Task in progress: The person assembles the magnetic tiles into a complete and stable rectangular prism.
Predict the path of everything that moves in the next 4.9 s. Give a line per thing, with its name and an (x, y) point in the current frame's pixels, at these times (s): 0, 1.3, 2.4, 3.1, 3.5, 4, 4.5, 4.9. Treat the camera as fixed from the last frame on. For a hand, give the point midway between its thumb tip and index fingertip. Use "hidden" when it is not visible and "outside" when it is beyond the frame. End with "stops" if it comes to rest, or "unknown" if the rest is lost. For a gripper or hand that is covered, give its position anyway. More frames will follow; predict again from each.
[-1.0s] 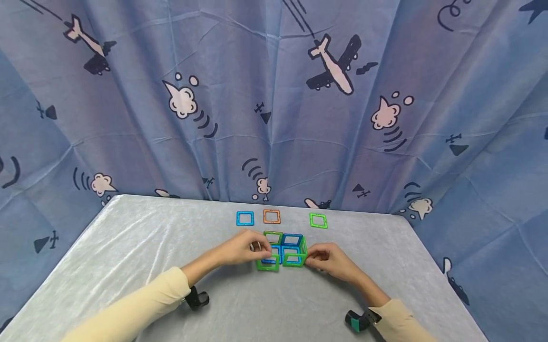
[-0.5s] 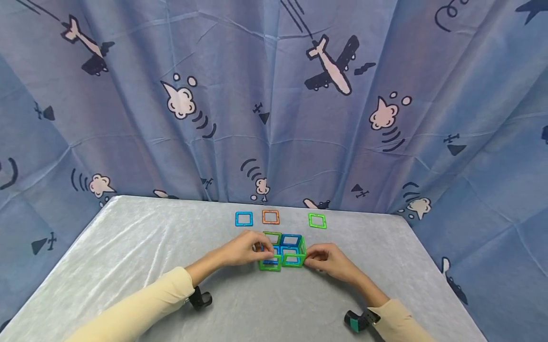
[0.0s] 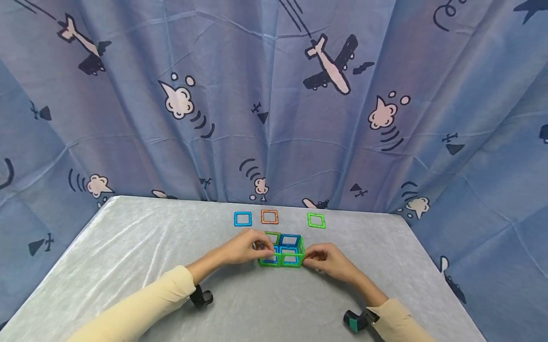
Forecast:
left hand: (283, 254) (268, 256) (237, 234) (248, 224) (251, 222) (252, 223) (250, 225) (248, 225)

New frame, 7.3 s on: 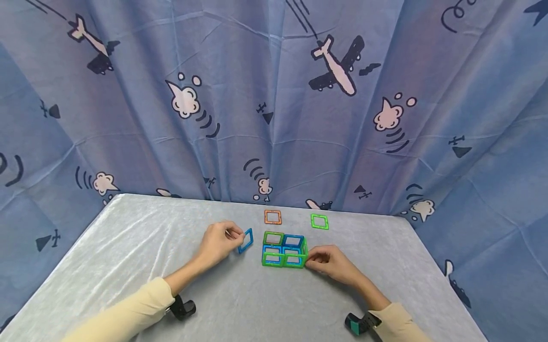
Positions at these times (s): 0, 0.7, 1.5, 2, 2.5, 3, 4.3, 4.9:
blue square magnetic tile: (245, 241) (253, 245) (257, 246) (259, 247) stops
left hand: (253, 236) (262, 240) (266, 241) (269, 241) (273, 241) (275, 242) (275, 233) (277, 233)

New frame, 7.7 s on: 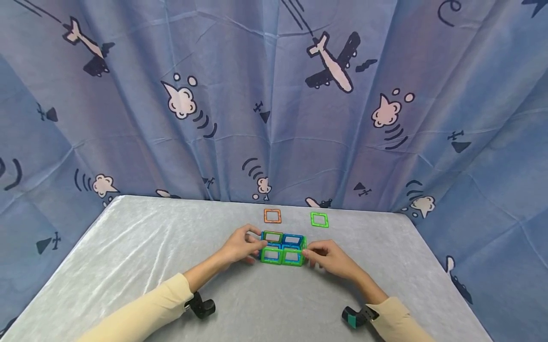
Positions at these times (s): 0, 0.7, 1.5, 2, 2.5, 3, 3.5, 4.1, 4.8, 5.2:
green square magnetic tile: (319, 219) (319, 219) (319, 219) (319, 220) (321, 221) (323, 223) (315, 225) (302, 234) (295, 241) (295, 241)
right hand: (313, 256) (327, 238) (330, 225) (329, 226) (331, 227) (332, 228) (325, 232) (312, 242) (304, 249) (316, 239)

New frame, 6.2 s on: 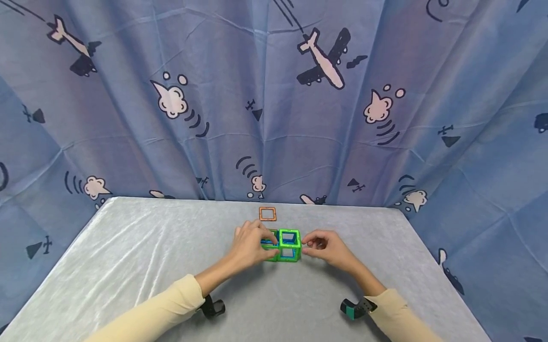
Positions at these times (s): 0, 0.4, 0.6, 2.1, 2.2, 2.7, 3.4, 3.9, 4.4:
left hand: (287, 249) (289, 248) (288, 248) (284, 244) (281, 242) (266, 219) (274, 216) stops

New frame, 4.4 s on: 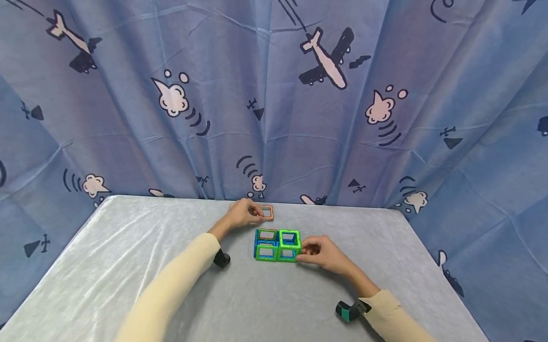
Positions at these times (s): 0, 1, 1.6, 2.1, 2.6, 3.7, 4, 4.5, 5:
orange square magnetic tile: (265, 213) (258, 218) (267, 234) stops
left hand: (272, 218) (265, 226) (273, 242) (276, 245) (271, 235) stops
right hand: (306, 255) (306, 256) (306, 256) (306, 256) (312, 241) (305, 238) stops

